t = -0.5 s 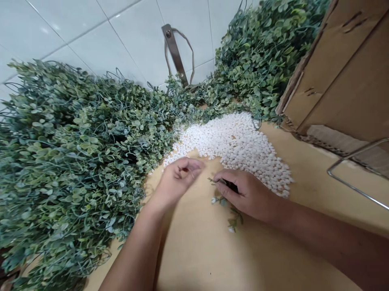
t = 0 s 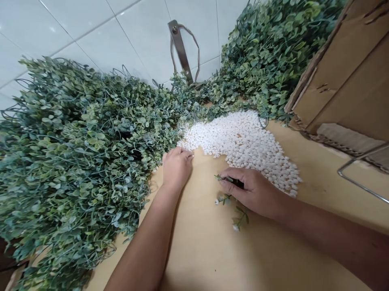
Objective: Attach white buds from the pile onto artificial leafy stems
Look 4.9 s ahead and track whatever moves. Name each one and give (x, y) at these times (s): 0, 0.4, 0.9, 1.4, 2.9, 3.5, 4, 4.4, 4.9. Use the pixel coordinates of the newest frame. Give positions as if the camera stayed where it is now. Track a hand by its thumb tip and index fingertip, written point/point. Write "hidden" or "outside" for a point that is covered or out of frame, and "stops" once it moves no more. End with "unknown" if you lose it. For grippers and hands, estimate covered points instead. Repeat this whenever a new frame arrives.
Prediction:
artificial leafy stem: (232, 200) (236, 200) (234, 197) (234, 195) (236, 195) (236, 193) (236, 195) stops
small white bud: hidden (204, 162) (215, 170) (219, 166) (222, 170) hidden hidden hidden hidden
left hand: (190, 157)/(194, 157) (207, 162)/(206, 165) (218, 170)/(218, 168) (222, 168)/(223, 164) (227, 170)/(225, 168) (229, 173)/(224, 170) (232, 176)/(225, 174) (229, 172)/(225, 171) (231, 172)/(225, 171)
right hand: (221, 182)/(224, 192) (223, 177)/(231, 190) (225, 176)/(227, 186) (226, 175)/(225, 184) (228, 175)/(231, 186) (228, 175)/(234, 186) (227, 176)/(233, 186) (226, 175)/(230, 185) (226, 174)/(229, 185)

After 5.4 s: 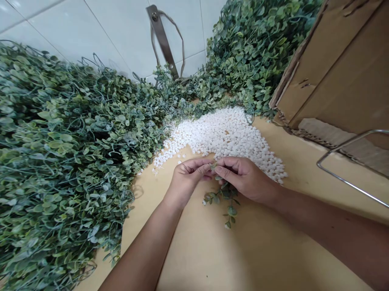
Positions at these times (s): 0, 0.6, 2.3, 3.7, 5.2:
artificial leafy stem: hidden hidden hidden (210, 169) (222, 175)
left hand: (216, 167)/(213, 163) (221, 170)/(217, 169) (219, 170)/(221, 172) (204, 163)/(201, 159) (212, 168)/(210, 169)
right hand: (214, 169)/(216, 180) (217, 173)/(222, 183) (206, 115)/(207, 117) (209, 181)/(210, 164) (214, 184)/(213, 174)

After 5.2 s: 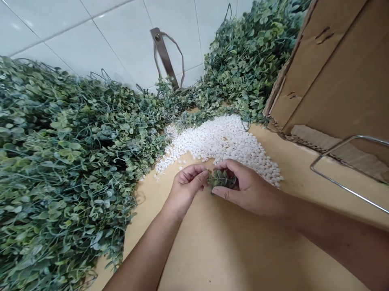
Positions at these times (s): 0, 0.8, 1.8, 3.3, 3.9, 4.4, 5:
artificial leafy stem: (221, 179) (221, 195) (217, 202) (215, 197) stops
left hand: (211, 173)/(209, 173) (207, 190)/(205, 192) (177, 169)/(177, 166) (214, 180)/(212, 172) stops
right hand: (214, 187)/(213, 178) (215, 182)/(219, 179) (211, 180)/(218, 193) (212, 179)/(224, 191) (215, 177)/(219, 190) (215, 176)/(224, 189) (215, 178)/(224, 191)

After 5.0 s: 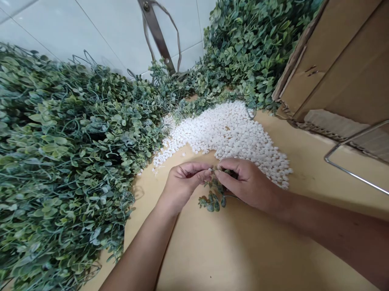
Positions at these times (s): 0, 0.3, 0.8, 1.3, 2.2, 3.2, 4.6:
artificial leafy stem: (215, 192) (214, 192) (214, 189) (213, 189) (212, 188) (218, 182) (223, 181)
left hand: (217, 173)/(213, 169) (219, 172)/(213, 171) (216, 172)/(213, 168) (203, 178)/(205, 175) (183, 156)/(185, 152) (211, 165)/(210, 163) (217, 169)/(211, 166)
right hand: (216, 172)/(226, 186) (216, 172)/(228, 186) (217, 172)/(228, 184) (216, 168)/(223, 193) (208, 183)/(210, 191) (214, 174)/(214, 183) (217, 172)/(220, 182)

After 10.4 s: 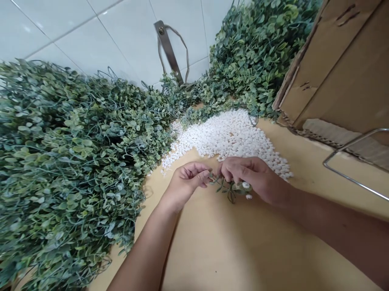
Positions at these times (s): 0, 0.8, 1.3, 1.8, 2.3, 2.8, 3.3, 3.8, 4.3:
left hand: (217, 173)/(213, 173) (168, 164)/(171, 161) (190, 162)/(190, 163) (215, 170)/(215, 165) (221, 173)/(219, 170) (223, 173)/(219, 170) (225, 172)/(222, 172) (218, 170)/(218, 171) (224, 174)/(226, 177)
right hand: (223, 168)/(236, 185) (211, 178)/(223, 190) (217, 176)/(224, 187) (216, 176)/(224, 188) (220, 176)/(227, 188) stops

